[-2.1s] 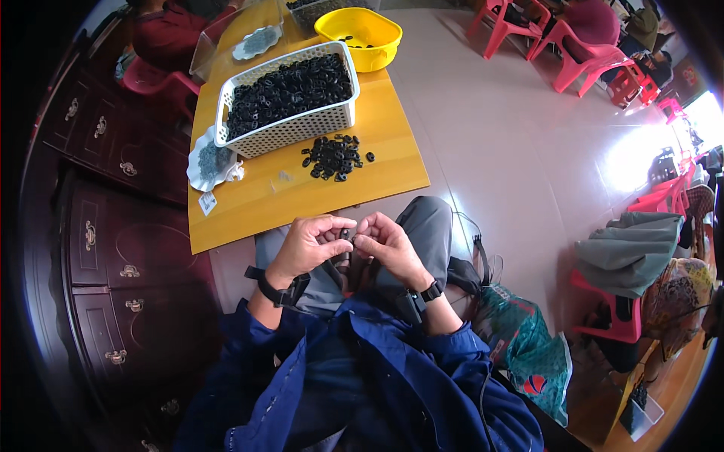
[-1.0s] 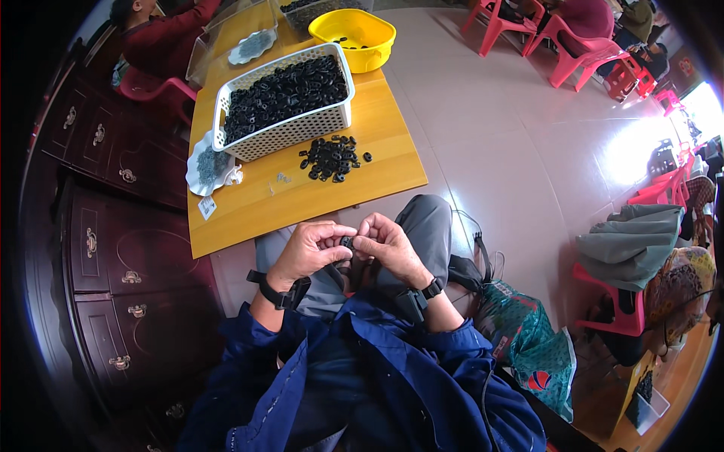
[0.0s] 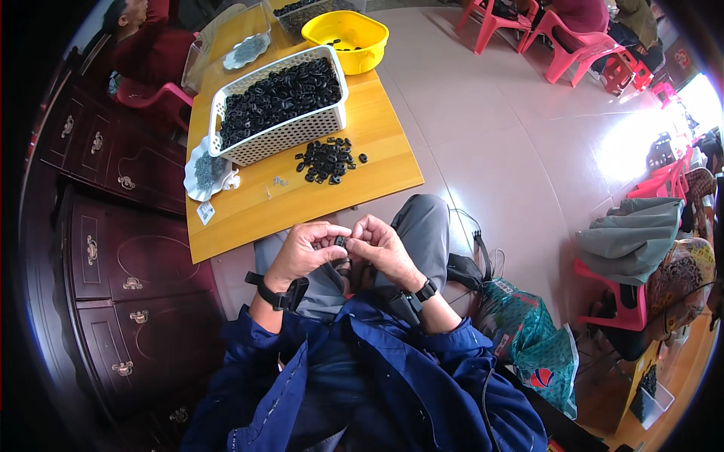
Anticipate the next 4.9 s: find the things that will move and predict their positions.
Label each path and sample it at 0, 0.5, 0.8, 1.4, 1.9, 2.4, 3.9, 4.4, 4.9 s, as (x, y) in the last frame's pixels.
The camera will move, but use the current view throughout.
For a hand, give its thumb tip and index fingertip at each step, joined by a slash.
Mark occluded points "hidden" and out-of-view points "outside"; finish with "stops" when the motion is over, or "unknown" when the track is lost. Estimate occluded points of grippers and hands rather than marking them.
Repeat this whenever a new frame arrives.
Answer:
small black plastic buckle: (340, 242) (341, 241) (342, 243) (343, 242) (352, 229) (354, 229) (381, 16) hidden hidden
left hand: (346, 251)/(348, 233) (347, 252)/(351, 235) (348, 254)/(352, 238) (349, 252)/(355, 235) (361, 241)/(355, 213) (358, 235)/(359, 217) (328, 225)/(328, 215) (276, 205)/(272, 200) (273, 205)/(270, 203)
right hand: (350, 241)/(358, 238) (350, 240)/(358, 236) (350, 242)/(359, 238) (352, 240)/(362, 235) (360, 226)/(372, 226) (366, 220)/(373, 224) (378, 23)/(380, 19) (400, 114)/(397, 111) (462, 151)/(457, 143)

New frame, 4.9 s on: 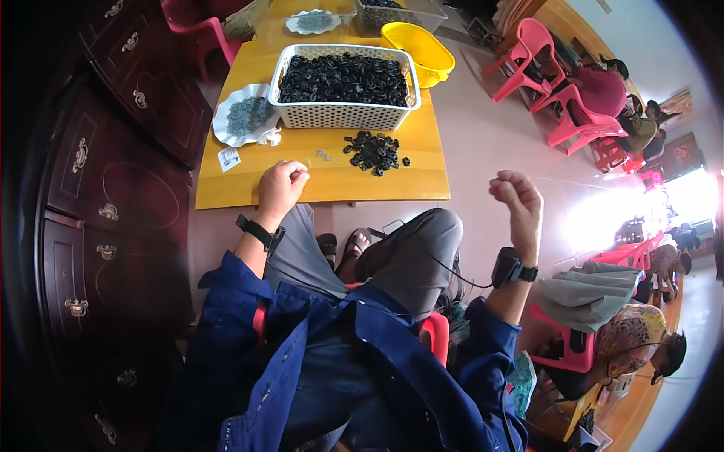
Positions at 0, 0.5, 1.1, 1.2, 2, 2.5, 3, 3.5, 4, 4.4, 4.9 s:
left hand: (305, 174)/(303, 172) (307, 170)/(303, 169) (311, 163)/(308, 165) (312, 163)/(309, 164) (307, 174)/(303, 174) (305, 193)/(304, 188) (298, 192)/(299, 182) (303, 207)/(306, 196) (314, 203)/(315, 200) (373, 205)/(374, 203) (380, 201)/(378, 202)
right hand: (503, 183)/(498, 175) (439, 195)/(435, 187) (418, 175)/(415, 172) (418, 174)/(415, 172) (401, 165)/(403, 164) (399, 182)/(399, 176) (394, 196)/(400, 181) (393, 204)/(397, 187) (395, 203)/(395, 199) (391, 211)/(389, 208) (390, 208)/(386, 207)

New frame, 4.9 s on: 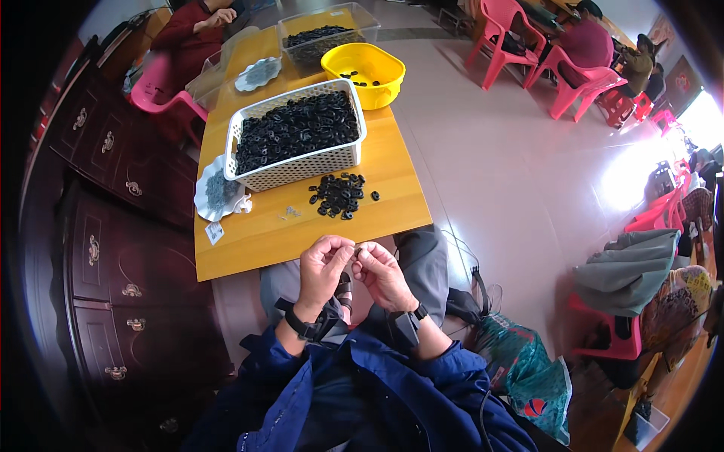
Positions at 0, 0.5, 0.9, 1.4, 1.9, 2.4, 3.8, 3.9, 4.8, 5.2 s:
small black oval plastic piece: (374, 195) (374, 195) (374, 195) (374, 195) (374, 195) (374, 195) (378, 192) (377, 191) (347, 231) (332, 233)
small black plastic insert: (358, 251) (354, 249) (354, 248) (354, 248) (353, 248) (354, 247) (390, 227) (389, 226) (382, 237) (377, 239)
left hand: (350, 248)/(350, 249) (349, 249)/(349, 248) (349, 249)/(349, 249) (349, 248)/(350, 249) (347, 246)/(348, 247) (349, 248)/(349, 249) (372, 193)/(373, 190) (372, 194)/(373, 191) (347, 235)/(350, 227) (332, 233)/(341, 234)
right hand: (364, 252)/(360, 252) (361, 251)/(358, 251) (361, 251)/(358, 251) (359, 250)/(357, 251) (360, 250)/(357, 251) (358, 251)/(356, 250) (394, 231)/(392, 223) (393, 230)/(391, 224) (389, 234)/(385, 238) (384, 236)/(380, 240)

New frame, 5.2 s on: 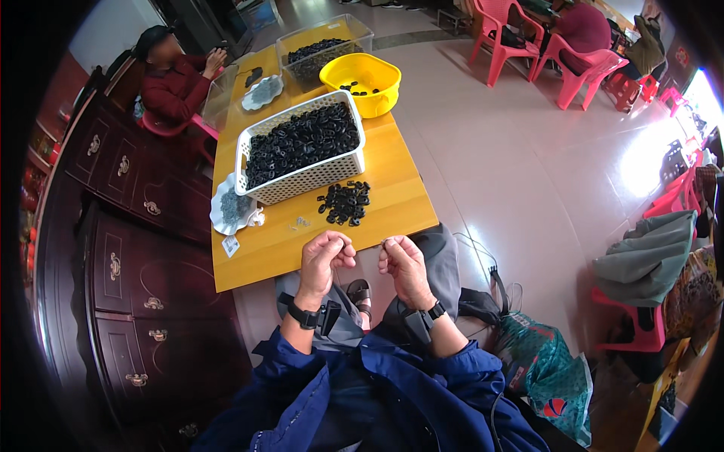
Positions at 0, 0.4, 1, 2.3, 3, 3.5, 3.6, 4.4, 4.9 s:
small black oval plastic piece: (339, 240) (340, 246) (356, 247) (361, 257) (363, 259) (364, 259) (365, 259) (367, 259) (387, 237)
small black plastic insert: (385, 243) (385, 243) (379, 247) (365, 257) hidden hidden hidden hidden hidden
left hand: (339, 240)/(349, 241) (333, 241)/(348, 242) (360, 254)/(358, 240) (362, 265)/(366, 252) (366, 270)/(370, 254) (366, 265)/(367, 250) (366, 265)/(367, 250) (369, 264)/(369, 254) (346, 250)/(343, 241)
right hand: (391, 240)/(388, 244) (392, 240)/(389, 244) (386, 244)/(383, 248) (371, 256)/(365, 260) (370, 260)/(363, 263) (376, 254)/(369, 259) (377, 252)/(369, 258) (375, 253)/(371, 264) (394, 234)/(397, 236)

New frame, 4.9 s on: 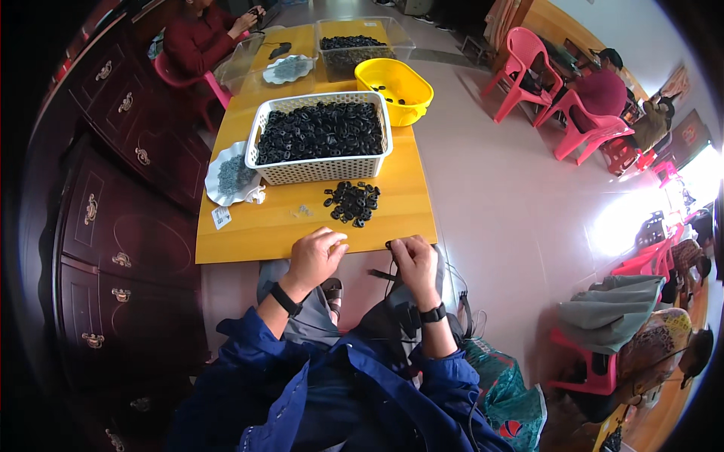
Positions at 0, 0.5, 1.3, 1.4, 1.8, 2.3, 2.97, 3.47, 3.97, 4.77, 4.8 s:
small black oval plastic piece: (389, 244) (404, 215) stops
left hand: (346, 248)/(345, 239) (359, 228)/(358, 219) (365, 261)/(364, 255) (366, 267)/(366, 257) (288, 218)/(289, 212) (289, 214)/(290, 211) (287, 212)/(284, 214) (305, 238)/(300, 237) (333, 245)/(328, 247) (358, 253)/(357, 250) (357, 254)/(357, 251)
right hand: (395, 243)/(397, 246) (410, 209)/(415, 213) (375, 255)/(360, 262) (375, 255)/(361, 262) (368, 263)/(359, 269) (365, 264)/(362, 261) (362, 263)/(357, 261) (355, 268)/(350, 265) (350, 264)/(343, 268) (369, 249)/(363, 258) (369, 249)/(363, 258)

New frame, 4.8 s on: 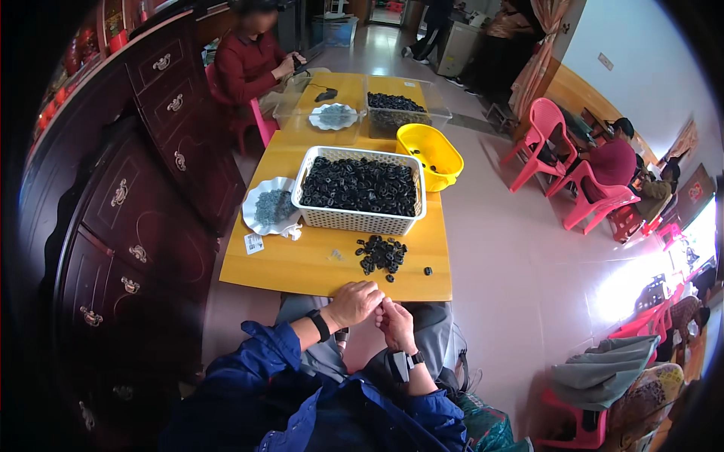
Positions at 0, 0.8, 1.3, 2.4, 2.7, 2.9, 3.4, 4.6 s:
small black plastic insert: hidden (379, 319) (398, 312) stops
left hand: (378, 301)/(378, 298) (373, 313)/(373, 312) (386, 311)/(388, 311) (389, 308)/(390, 306) stops
right hand: (388, 298)/(381, 305) (391, 317)/(384, 316) (404, 311)/(397, 306) (398, 312)/(395, 312) stops

